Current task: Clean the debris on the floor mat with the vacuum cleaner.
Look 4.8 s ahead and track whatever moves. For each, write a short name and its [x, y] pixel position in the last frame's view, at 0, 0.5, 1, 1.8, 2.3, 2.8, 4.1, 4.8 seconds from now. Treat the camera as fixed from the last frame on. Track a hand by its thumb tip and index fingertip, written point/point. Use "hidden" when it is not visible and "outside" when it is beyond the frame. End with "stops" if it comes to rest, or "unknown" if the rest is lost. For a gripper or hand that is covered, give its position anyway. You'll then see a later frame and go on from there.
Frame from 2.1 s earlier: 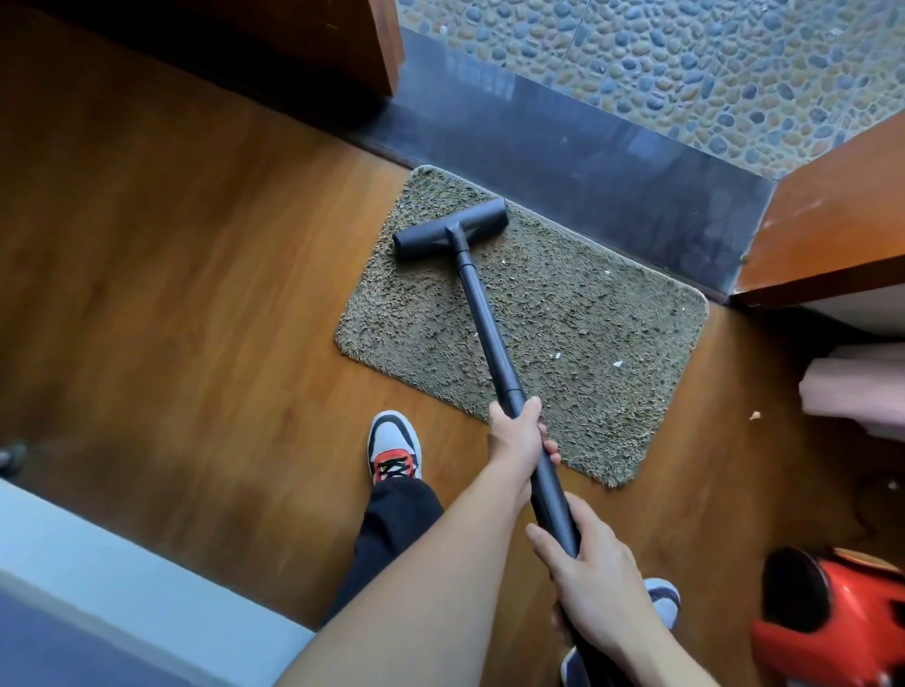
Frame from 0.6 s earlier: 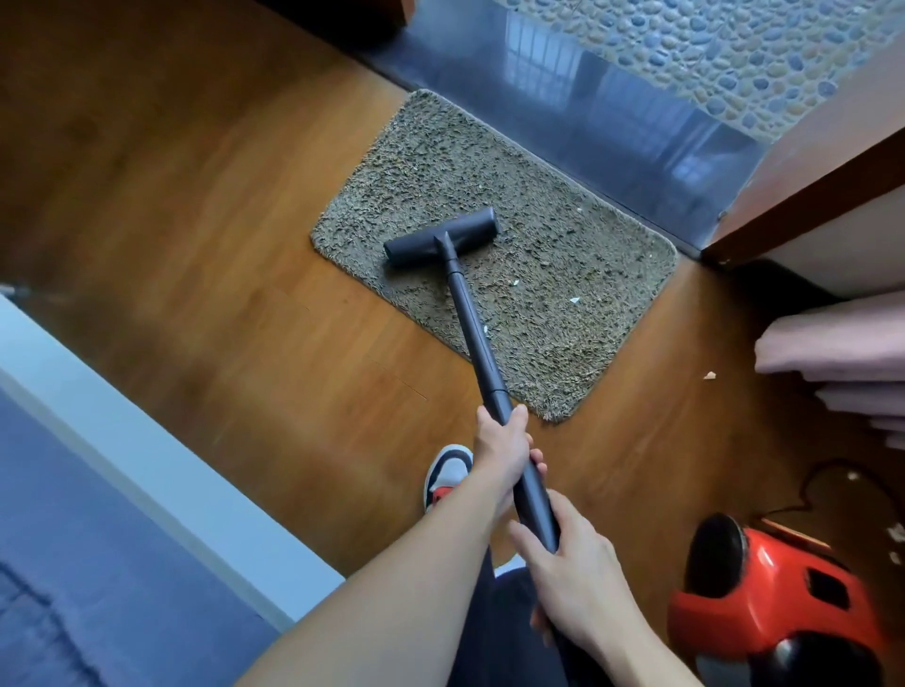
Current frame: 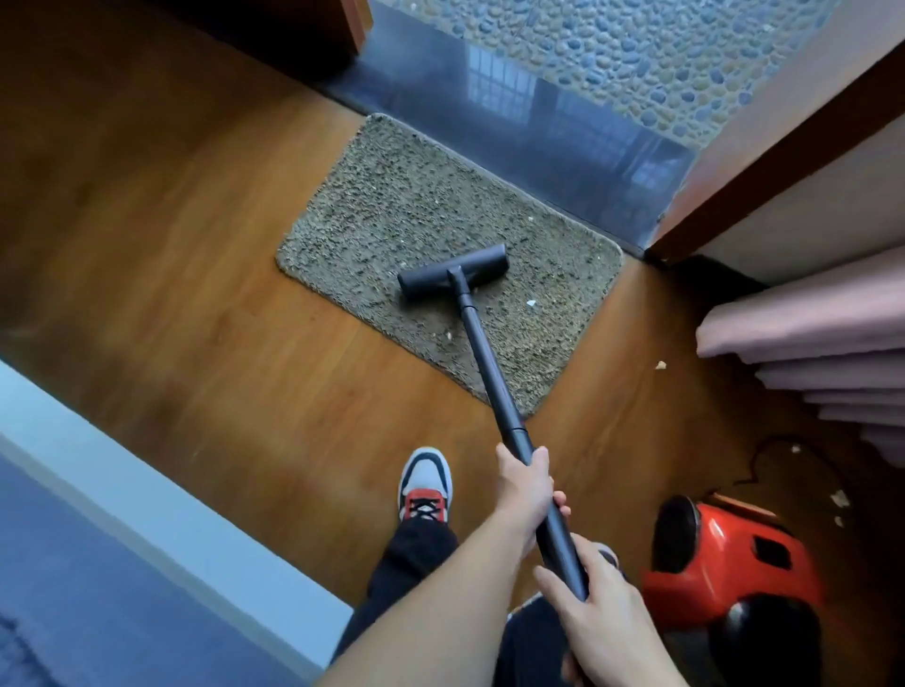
black vacuum wand with floor nozzle: [508, 416] [536, 451] [555, 472] [601, 474] [594, 451] [589, 460] [491, 443] [538, 522]
left hand: [541, 454]/[524, 451] [562, 476]/[540, 470] [580, 500]/[566, 495] [616, 496]/[602, 493] [611, 473]/[598, 474] [605, 485]/[589, 482] [517, 460]/[507, 462] [569, 540]/[531, 525]
right hand: [533, 567]/[545, 523] [565, 600]/[571, 561] [582, 634]/[588, 589] [623, 624]/[623, 610] [609, 596]/[612, 581] [616, 606]/[618, 594] [511, 577]/[527, 540] outside/[599, 636]

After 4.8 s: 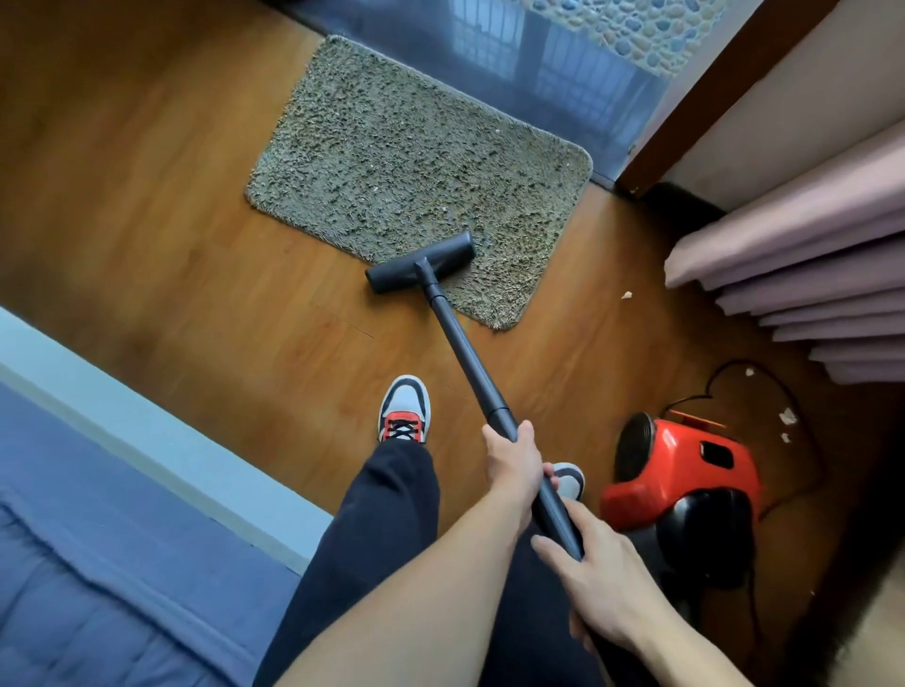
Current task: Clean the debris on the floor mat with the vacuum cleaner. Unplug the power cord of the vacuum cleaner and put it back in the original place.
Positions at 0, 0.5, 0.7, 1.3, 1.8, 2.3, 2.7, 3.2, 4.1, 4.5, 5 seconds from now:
black vacuum wand with floor nozzle: [495, 408] [498, 400] [511, 428] [480, 377] [491, 419] [488, 385] [496, 396] [501, 409] [459, 322] [542, 375] [587, 347]
left hand: [524, 426]/[492, 421] [527, 417]/[509, 415] [539, 447]/[514, 444] [508, 395]/[493, 396] [519, 438]/[486, 434] [514, 403]/[496, 401] [522, 414]/[496, 410] [531, 431]/[498, 431] [489, 344]/[473, 351] [555, 387]/[520, 359] [631, 442]/[642, 415]
right hand: [536, 536]/[544, 496] [537, 504]/[537, 490] [555, 542]/[549, 517] [500, 489]/[514, 473] [522, 544]/[536, 504] [516, 500]/[527, 482] [522, 513]/[538, 480] [516, 536]/[542, 483] [474, 420]/[496, 393] [585, 472]/[598, 449] [653, 433]/[675, 433]

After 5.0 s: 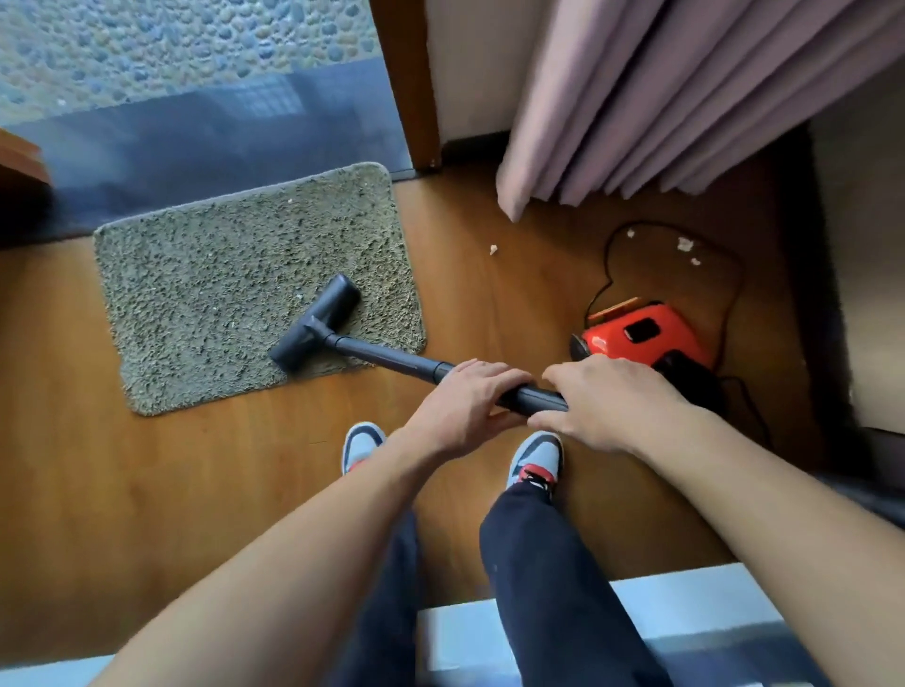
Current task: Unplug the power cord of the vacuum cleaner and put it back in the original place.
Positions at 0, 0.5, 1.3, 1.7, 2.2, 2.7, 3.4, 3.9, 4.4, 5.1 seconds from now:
black vacuum wand with floor nozzle: [441, 373] [531, 362] [719, 277] [770, 247] [761, 218] [759, 215] outside outside outside outside
left hand: [531, 417]/[529, 384] [521, 383]/[523, 351] [696, 304]/[684, 280] [742, 276]/[740, 254] [756, 242]/[746, 227] [756, 239]/[736, 226] [884, 287]/[852, 269] outside outside outside
right hand: [526, 414]/[552, 389] [552, 468]/[571, 419] [624, 387]/[654, 375] [627, 342]/[641, 323] [610, 344]/[637, 325] [615, 345]/[639, 336] [784, 412]/[828, 382] outside outside outside

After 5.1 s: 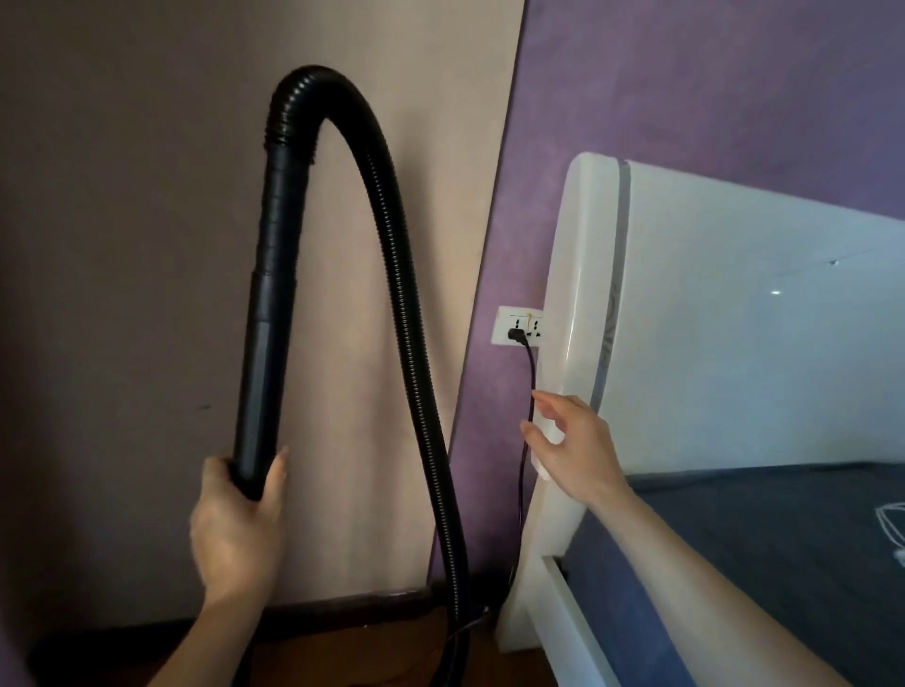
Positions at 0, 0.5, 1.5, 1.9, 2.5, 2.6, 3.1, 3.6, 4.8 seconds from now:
black vacuum wand with floor nozzle: [259, 418] [335, 398] [321, 429] [340, 442] [276, 477] [271, 482] [273, 494] [269, 506] outside
red and black vacuum cleaner body: outside outside outside outside outside outside outside outside [518, 629]
black power cord plug: [518, 336] [518, 336] [516, 357] [493, 456] outside outside outside outside [528, 282]
left hand: [280, 453]/[254, 482] [354, 417]/[337, 433] [344, 452]/[326, 460] [357, 469]/[341, 486] [302, 485]/[287, 484] [296, 484]/[273, 480] [298, 484]/[283, 494] [295, 499]/[275, 516] outside
right hand: [523, 426]/[532, 394] [505, 359]/[523, 338] [514, 359]/[514, 362] [485, 468]/[493, 473] outside outside outside outside [470, 323]/[508, 330]

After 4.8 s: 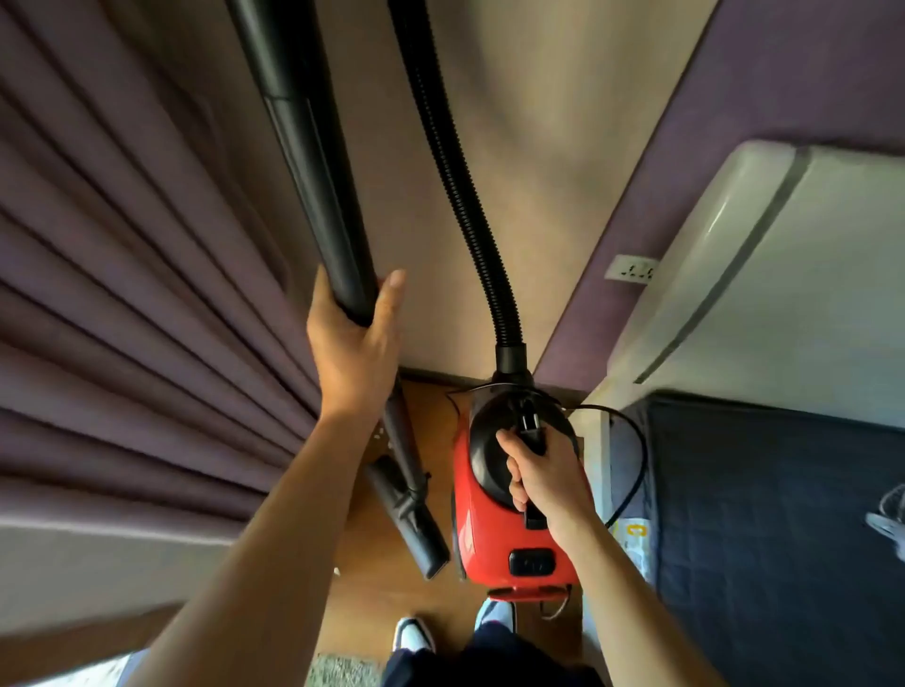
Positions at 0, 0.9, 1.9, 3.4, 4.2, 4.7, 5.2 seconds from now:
black vacuum wand with floor nozzle: [348, 269] outside hidden hidden hidden hidden hidden
red and black vacuum cleaner body: [515, 496] [544, 651] hidden hidden hidden hidden hidden
black power cord plug: [530, 431] [474, 515] hidden hidden hidden hidden hidden
left hand: [398, 266]/[376, 284] [128, 653]/outside unknown
right hand: [503, 439]/[510, 455] [447, 551]/[483, 574] unknown

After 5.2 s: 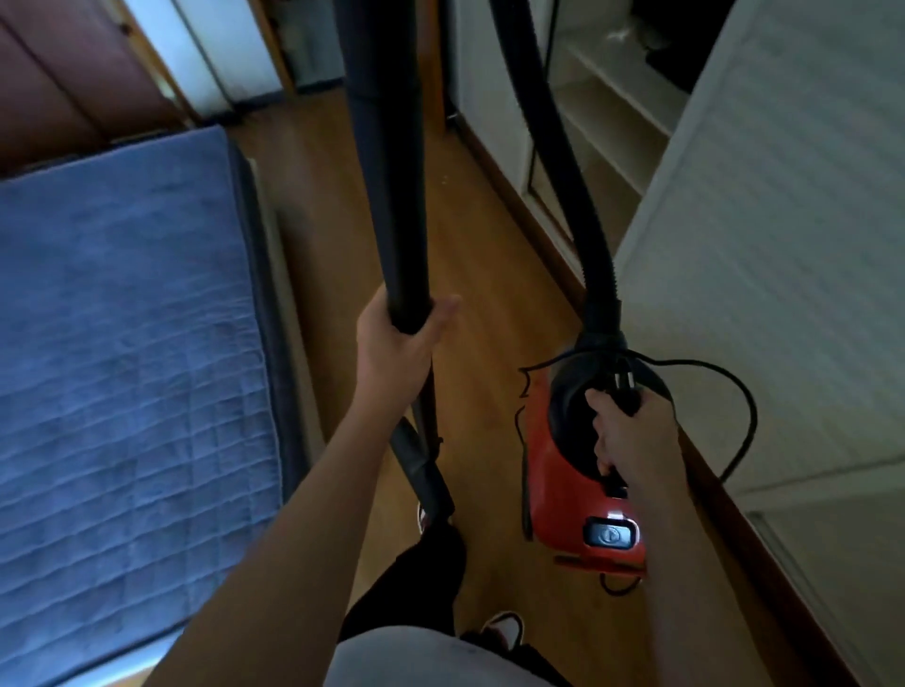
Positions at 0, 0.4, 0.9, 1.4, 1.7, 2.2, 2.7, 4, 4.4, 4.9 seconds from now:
black vacuum wand with floor nozzle: [406, 283] [323, 193] [273, 97] [288, 30] outside outside outside outside outside outside
red and black vacuum cleaner body: [591, 460] [490, 321] [413, 195] [404, 112] [403, 67] [375, 42] [321, 7] outside outside outside
black power cord plug: [624, 392] [511, 269] [430, 151] [410, 83] [402, 45] [374, 19] outside outside outside outside
left hand: [451, 299]/[434, 310] [360, 198]/[350, 213] [301, 94]/[295, 114] [312, 31]/[307, 43] outside/[312, 7] outside outside outside outside outside
right hand: [593, 393]/[604, 417] [491, 277]/[500, 289] [415, 161]/[421, 169] [397, 89]/[405, 98] [391, 54]/[397, 56] [363, 25]/[373, 35] outside outside outside outside

